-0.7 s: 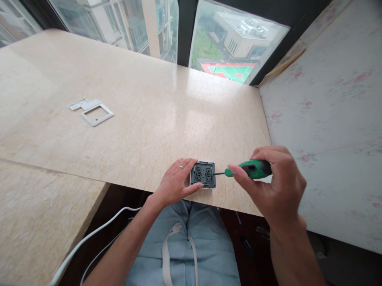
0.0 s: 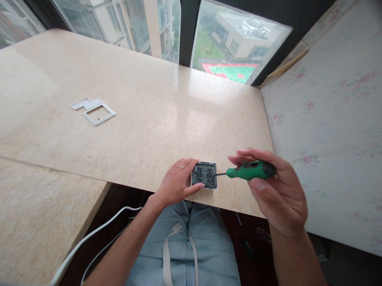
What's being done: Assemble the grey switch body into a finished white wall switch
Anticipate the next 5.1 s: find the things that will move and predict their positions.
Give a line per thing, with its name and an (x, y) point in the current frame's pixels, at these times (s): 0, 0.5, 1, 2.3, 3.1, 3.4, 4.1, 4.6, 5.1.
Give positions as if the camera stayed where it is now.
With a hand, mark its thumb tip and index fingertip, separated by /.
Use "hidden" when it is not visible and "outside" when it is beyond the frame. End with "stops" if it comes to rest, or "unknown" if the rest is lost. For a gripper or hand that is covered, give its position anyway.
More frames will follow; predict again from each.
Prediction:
green-handled screwdriver: (246, 171) (248, 178) (248, 175) (247, 171) (244, 170) (245, 177) (245, 174) (252, 171) (253, 170)
right hand: (254, 180)/(256, 155) (242, 186)/(254, 170) (240, 180)/(255, 163) (235, 175)/(247, 158) (238, 177)/(239, 166) (250, 187)/(239, 168) (260, 180)/(243, 159) (246, 170)/(259, 164) (255, 171)/(253, 155)

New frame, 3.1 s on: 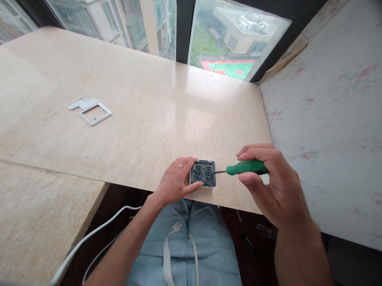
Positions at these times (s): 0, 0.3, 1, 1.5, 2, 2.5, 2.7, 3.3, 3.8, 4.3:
green-handled screwdriver: (242, 168) (243, 175) (244, 173) (251, 169) (251, 168) (276, 177) (272, 187) (251, 177) (235, 170) (229, 170)
left hand: (202, 183)/(200, 159) (202, 183)/(199, 159) (202, 183)/(199, 159) (202, 183)/(199, 159) (202, 186)/(198, 158) (201, 188)/(197, 158) stops
right hand: (236, 175)/(237, 164) (248, 186)/(237, 167) (259, 178)/(241, 157) (245, 168)/(257, 161) (254, 169)/(251, 153) (291, 167)/(300, 154) (287, 168)/(288, 157) (256, 155)/(256, 151) (238, 149)/(238, 148) (228, 148)/(228, 148)

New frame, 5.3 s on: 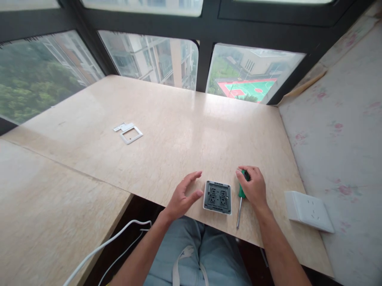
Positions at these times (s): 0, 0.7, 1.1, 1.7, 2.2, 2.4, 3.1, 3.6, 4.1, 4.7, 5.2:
green-handled screwdriver: (242, 193) (241, 193) (241, 193) (241, 193) (241, 193) (242, 183) stops
small metal screw: (130, 138) hidden hidden hidden (187, 149) (205, 186) (208, 190) (209, 190) (211, 192) (210, 192) hidden
left hand: (202, 192)/(201, 173) (137, 129)/(133, 128) (130, 134)/(126, 132) (133, 131)/(129, 132) (182, 145)/(184, 151) (204, 181)/(203, 184) (206, 190)/(208, 189) (206, 190)/(210, 189) (208, 192)/(211, 192) (208, 194)/(211, 191) (207, 196)/(214, 193)
right hand: (239, 171)/(238, 169) (237, 172)/(238, 168) (237, 172)/(238, 169) (238, 171)/(239, 169) (238, 172)/(239, 167) (241, 173)/(241, 167) (223, 215)/(223, 186) (219, 216)/(218, 185) stops

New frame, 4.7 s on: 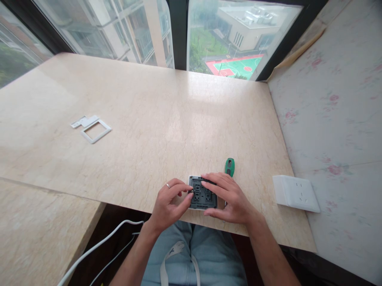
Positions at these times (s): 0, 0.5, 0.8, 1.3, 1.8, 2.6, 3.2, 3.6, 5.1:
green-handled screwdriver: (229, 171) (229, 171) (229, 171) (229, 171) (229, 171) (228, 185) (239, 180) (162, 183) (184, 180)
left hand: (190, 193)/(193, 190) (189, 195)/(196, 192) (188, 194)/(196, 191) (187, 192)/(193, 190) (186, 189)/(191, 187) (237, 175)/(233, 167) (245, 169)/(238, 158) (160, 188)/(149, 154) (183, 191)/(174, 152)
right hand: (203, 214)/(201, 184) (203, 213)/(200, 183) (203, 212)/(200, 183) (203, 212)/(200, 184) (229, 182)/(224, 172) (254, 164)/(250, 162) (258, 164)/(251, 163) (208, 224)/(205, 187) (201, 212)/(197, 191)

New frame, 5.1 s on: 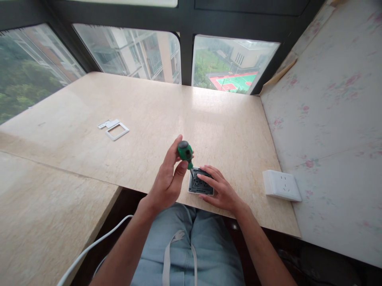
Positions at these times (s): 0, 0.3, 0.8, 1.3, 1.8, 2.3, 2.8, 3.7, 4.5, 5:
green-handled screwdriver: (187, 157) (189, 156) (197, 155) (191, 153) (191, 160) (188, 160) (194, 155) (195, 155) (198, 155) (197, 165)
left hand: (187, 164)/(182, 138) (191, 159)/(192, 141) (194, 149)/(200, 150) (195, 151)/(198, 154) (194, 151)/(200, 154) (186, 144)/(195, 149) (200, 153)/(203, 148) (204, 152)/(204, 155) (203, 156)/(203, 156) (190, 152)/(208, 153)
right hand: (200, 195)/(197, 176) (200, 195)/(196, 176) (200, 195)/(196, 176) (200, 198)/(200, 169) (199, 198)/(200, 168) (194, 195)/(194, 168) (194, 192)/(194, 170) stops

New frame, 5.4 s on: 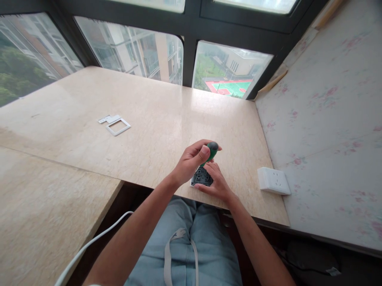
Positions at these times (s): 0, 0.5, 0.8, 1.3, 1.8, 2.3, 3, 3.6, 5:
green-handled screwdriver: (210, 153) (204, 146) (207, 150) (199, 148) (199, 147) (202, 153) (203, 150) (205, 147) (200, 148)
left hand: (211, 145)/(217, 152) (216, 149)/(205, 145) (205, 135)/(216, 152) (194, 141)/(209, 148) (197, 139)/(207, 136) (205, 141)/(214, 149) (198, 143)/(210, 146) (210, 140)/(218, 146) (210, 155)/(202, 148)

